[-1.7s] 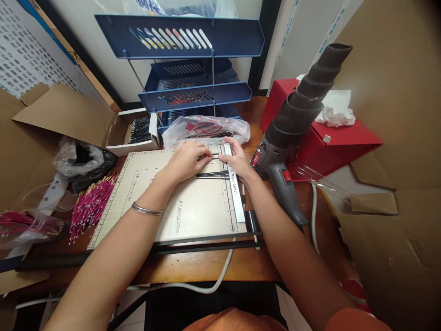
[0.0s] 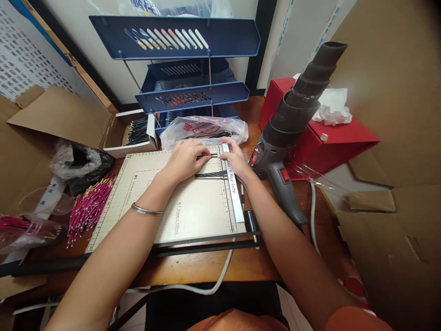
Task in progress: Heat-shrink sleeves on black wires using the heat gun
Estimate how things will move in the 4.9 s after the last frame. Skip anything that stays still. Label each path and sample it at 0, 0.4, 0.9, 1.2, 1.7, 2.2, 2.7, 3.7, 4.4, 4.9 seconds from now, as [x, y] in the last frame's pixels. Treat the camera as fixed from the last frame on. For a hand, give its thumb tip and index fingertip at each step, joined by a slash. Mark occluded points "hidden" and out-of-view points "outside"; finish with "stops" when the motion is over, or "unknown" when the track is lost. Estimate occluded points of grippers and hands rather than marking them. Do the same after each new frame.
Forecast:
black wire with sleeve: hidden hidden [217, 172] [214, 163] stops
left hand: [209, 156]/[208, 159] [213, 158]/[211, 161] [216, 169]/[216, 173] [211, 164]/[210, 167] [209, 162]/[209, 165] [208, 160]/[207, 163] [208, 158]/[208, 161] [209, 158]/[208, 160] [210, 158]/[209, 161] [218, 171]/[217, 174]

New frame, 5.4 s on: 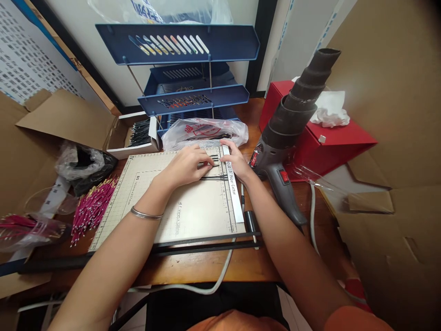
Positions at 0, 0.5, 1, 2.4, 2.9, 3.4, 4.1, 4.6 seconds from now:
left hand: [211, 165]/[213, 169] [211, 167]/[213, 169] [210, 165]/[214, 169] [209, 169]/[207, 171] [207, 163]/[206, 167] [207, 162]/[206, 166] [209, 162]/[208, 165] [218, 174]/[218, 178]
right hand: [220, 159]/[218, 142] [214, 166]/[216, 140] [213, 166]/[216, 140] [215, 167]/[215, 142] [220, 162]/[216, 142] [219, 164]/[215, 141] [220, 164]/[216, 142] [222, 162]/[216, 142]

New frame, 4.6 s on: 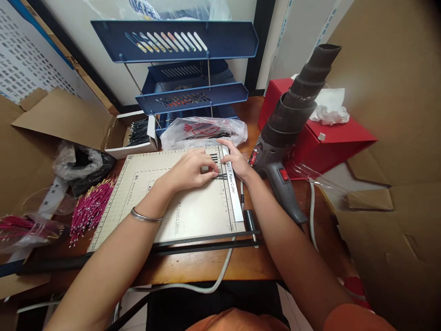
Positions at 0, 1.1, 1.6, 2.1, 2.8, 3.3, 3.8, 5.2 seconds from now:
black wire with sleeve: [219, 174] [214, 166] stops
left hand: [217, 173]/[217, 177] [207, 165]/[210, 168] [203, 161]/[206, 164] [208, 165]/[210, 168] [210, 164]/[210, 167] [211, 164]/[210, 168] [211, 164]/[209, 167] [209, 160]/[209, 162]

